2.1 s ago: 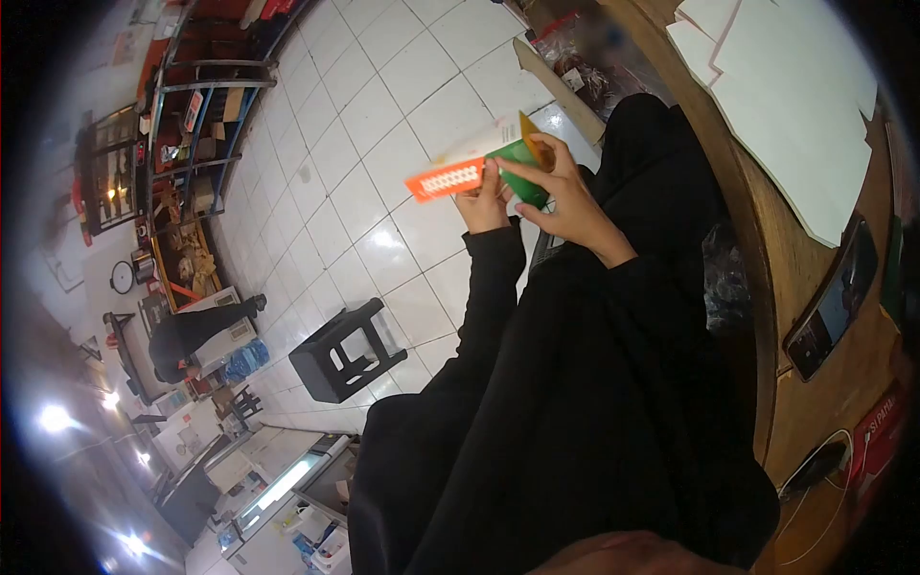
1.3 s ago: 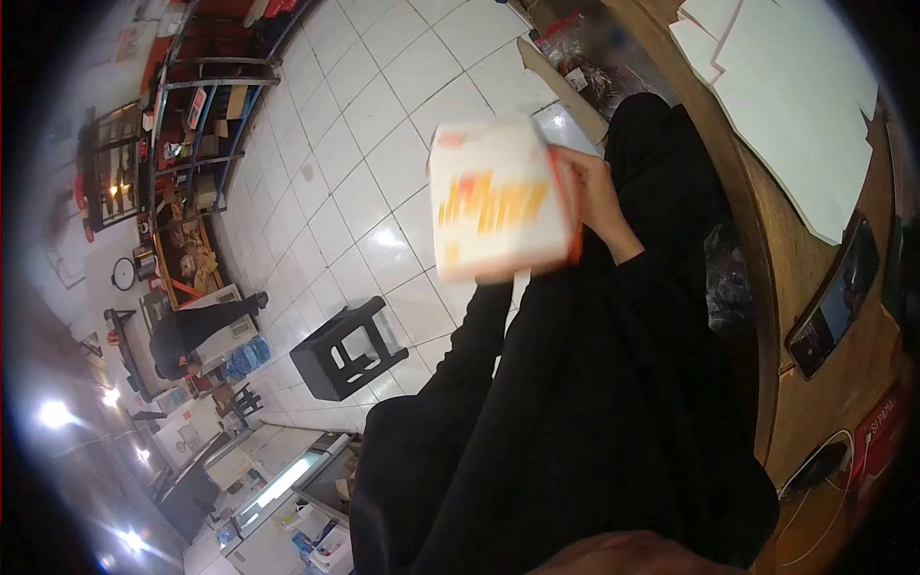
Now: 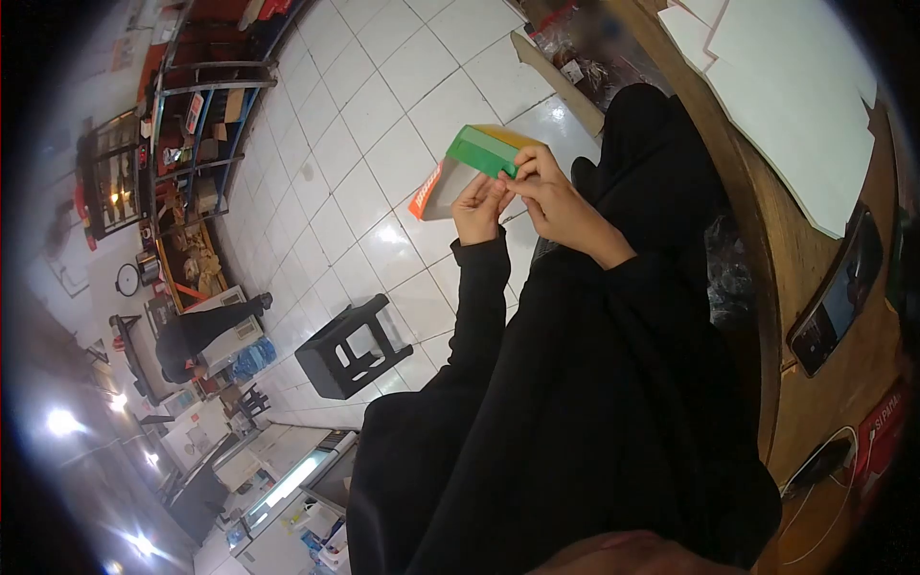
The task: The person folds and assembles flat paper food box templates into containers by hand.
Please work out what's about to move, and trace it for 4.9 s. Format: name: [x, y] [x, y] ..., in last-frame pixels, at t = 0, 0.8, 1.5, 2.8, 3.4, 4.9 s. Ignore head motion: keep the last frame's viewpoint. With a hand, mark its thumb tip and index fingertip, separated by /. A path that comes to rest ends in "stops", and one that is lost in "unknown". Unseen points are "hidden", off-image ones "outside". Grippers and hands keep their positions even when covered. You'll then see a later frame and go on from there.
printed paper food box: [477, 165] [533, 208] [571, 259] hidden hidden hidden
printed paper food box: [791, 105] [791, 105] [791, 105] [791, 105] [791, 105] outside
left hand: [498, 181]/[495, 166] [439, 191]/[430, 159] [522, 153]/[516, 188] [527, 483]/[519, 449] [580, 469]/[590, 458] [642, 221]/[629, 201]
right hand: [524, 198]/[503, 186] [561, 193]/[550, 144] [593, 164]/[588, 170] unknown

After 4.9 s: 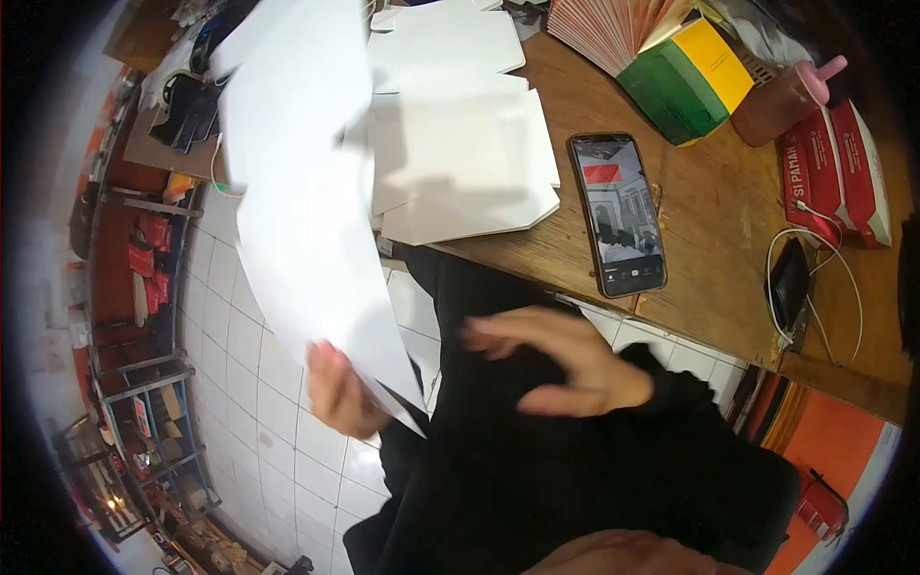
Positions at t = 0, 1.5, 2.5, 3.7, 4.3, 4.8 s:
printed paper food box: [305, 201] [401, 369] [371, 355] [347, 344] [339, 367] [341, 370]
left hand: [369, 364]/[344, 367] [440, 372]/[437, 371] [375, 384]/[380, 365] [345, 371]/[337, 377] [351, 373]/[352, 379] [353, 369]/[348, 366]
right hand: [520, 412]/[485, 323] [460, 368]/[456, 363] [394, 383]/[381, 372] [363, 364]/[368, 356] [362, 371]/[363, 364] [362, 363]/[364, 358]

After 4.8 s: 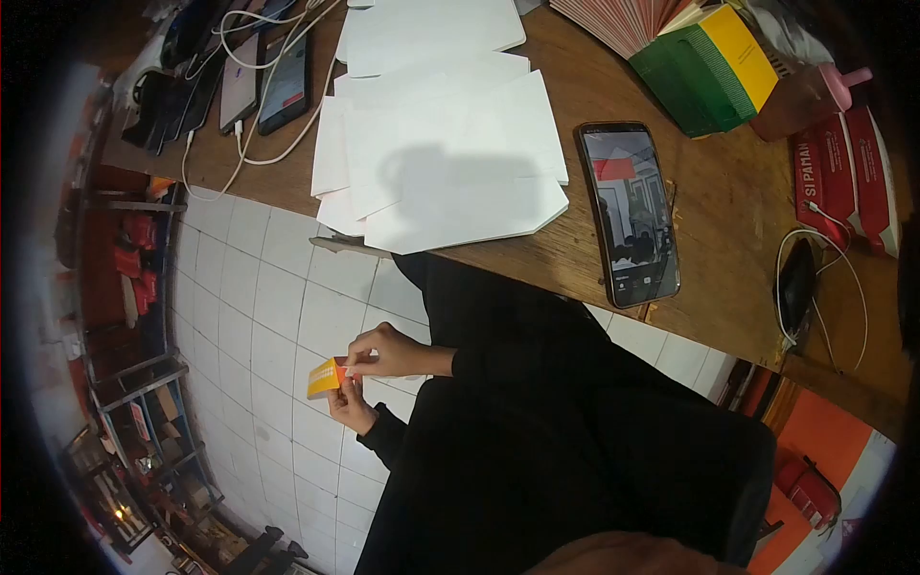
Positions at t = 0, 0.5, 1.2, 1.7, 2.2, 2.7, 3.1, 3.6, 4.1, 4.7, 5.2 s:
printed paper food box: [332, 375] [334, 365] [322, 361] [342, 390] [331, 386] [330, 391] [336, 381] [343, 374] [341, 361] [360, 319] [383, 391]
left hand: [344, 375]/[339, 371] [337, 384]/[330, 378] [369, 372]/[353, 370] [352, 379]/[352, 375] [355, 381]/[353, 378] [356, 386]/[348, 385] [363, 388]/[355, 386] [373, 374]/[359, 363] [338, 352]/[329, 344] [433, 332]/[433, 330] [449, 338]/[434, 333]
right hand: [353, 372]/[355, 366] [361, 379]/[339, 371] [361, 342]/[349, 341] [366, 364]/[357, 362] [363, 370]/[362, 371] [362, 380]/[361, 377] [367, 389]/[367, 385] [382, 383]/[370, 385] [401, 351]/[395, 335] [436, 314]/[432, 307] [443, 332]/[434, 326]

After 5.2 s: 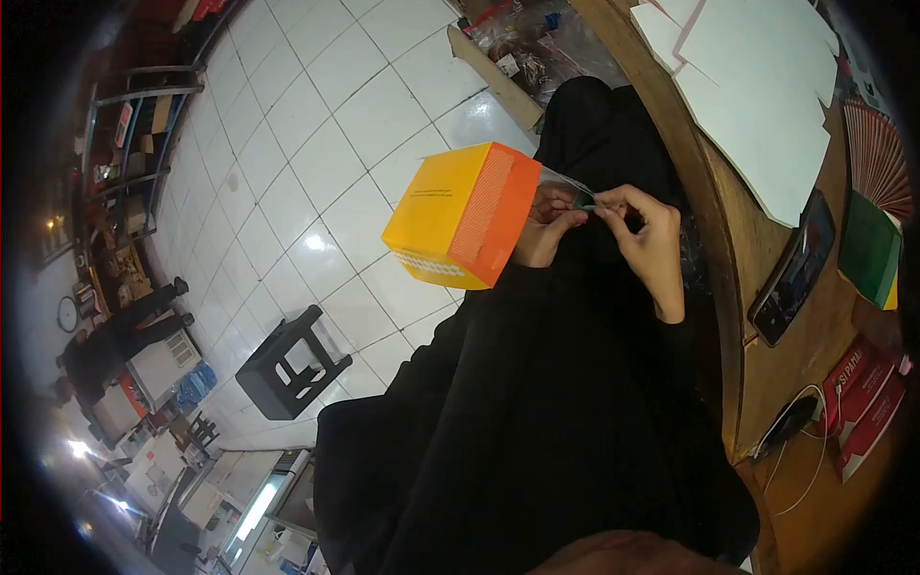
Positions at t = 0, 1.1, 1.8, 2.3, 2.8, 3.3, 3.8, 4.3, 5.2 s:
printed paper food box: [471, 213] [419, 169] [463, 141] [461, 134] [461, 126] [461, 127] [458, 126] [452, 135] [450, 132]
left hand: [580, 215]/[569, 199] [531, 192]/[512, 150] [451, 151]/[449, 140] [451, 157]/[449, 145] [468, 147]/[463, 146] [459, 152]/[454, 149] [455, 153]/[450, 147] [457, 146]/[447, 135] [487, 150]/[477, 137]
right hand: [605, 208]/[604, 196] [510, 135]/[509, 112] [504, 157]/[494, 137] [505, 161]/[487, 148] [514, 147]/[508, 134] [512, 151]/[506, 141] [505, 155]/[496, 143] [507, 148]/[504, 144] [493, 161]/[482, 134]

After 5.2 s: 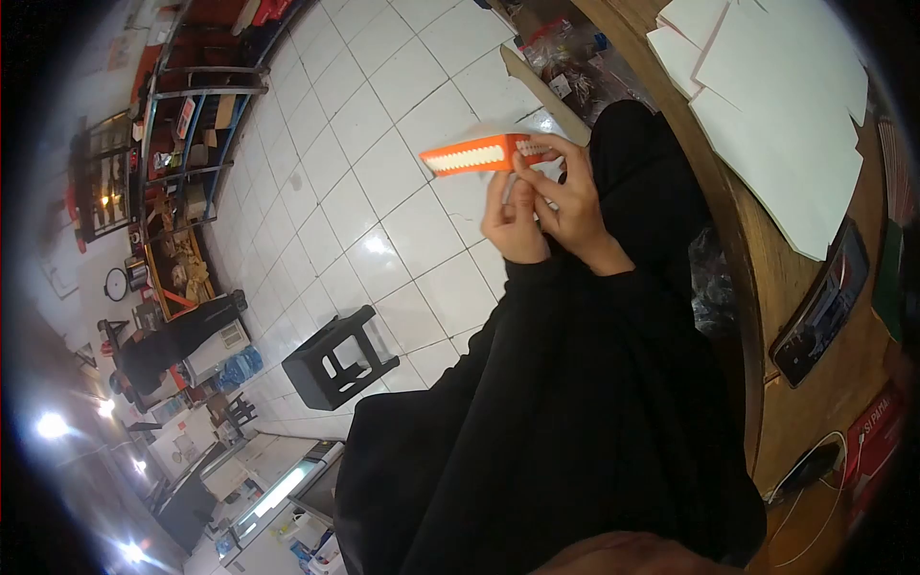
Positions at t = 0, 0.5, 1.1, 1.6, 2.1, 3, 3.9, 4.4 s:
printed paper food box: [489, 158] [462, 184] [480, 189] [474, 218] [475, 167] [553, 239] [577, 221] hidden
left hand: [523, 176]/[515, 162] [471, 177]/[451, 167] [525, 179]/[514, 173] [508, 196]/[498, 180] [531, 181]/[521, 169] [491, 148]/[488, 171] [483, 227]/[498, 143] [479, 216]/[526, 142]
right hand: [528, 186]/[517, 160] [535, 184]/[519, 168] [553, 163]/[550, 151] [537, 188]/[533, 172] [518, 203]/[528, 134] [560, 175]/[566, 184] [639, 327]/[594, 258] unknown

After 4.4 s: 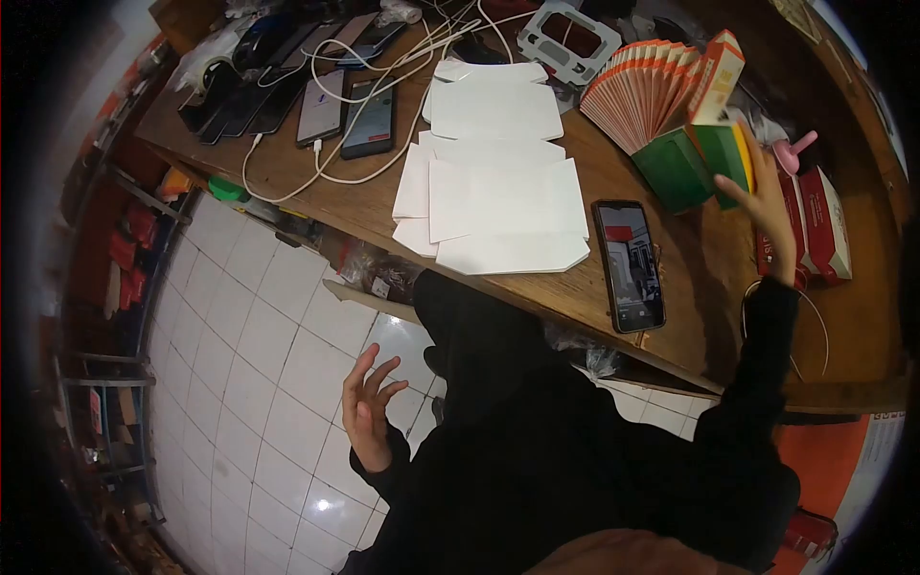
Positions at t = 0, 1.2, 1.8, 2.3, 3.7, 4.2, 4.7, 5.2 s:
printed paper food box: [719, 141] [685, 156] [685, 156] [685, 156] [685, 156] hidden hidden hidden
printed paper food box: [499, 172] [494, 163] [497, 178] [417, 382] [345, 389] [346, 386] [338, 377] [339, 375]
left hand: [360, 405]/[363, 352] [366, 407]/[367, 386] [377, 404]/[368, 386] [448, 459]/[462, 461] [354, 396]/[351, 397] [362, 398]/[362, 399] [353, 402]/[352, 402] [354, 395]/[351, 398]
right hand: [726, 173]/[747, 122] [546, 261]/[502, 216] [537, 212]/[528, 207] [528, 400]/[507, 399] [377, 376]/[369, 368] [375, 373]/[375, 367] stops

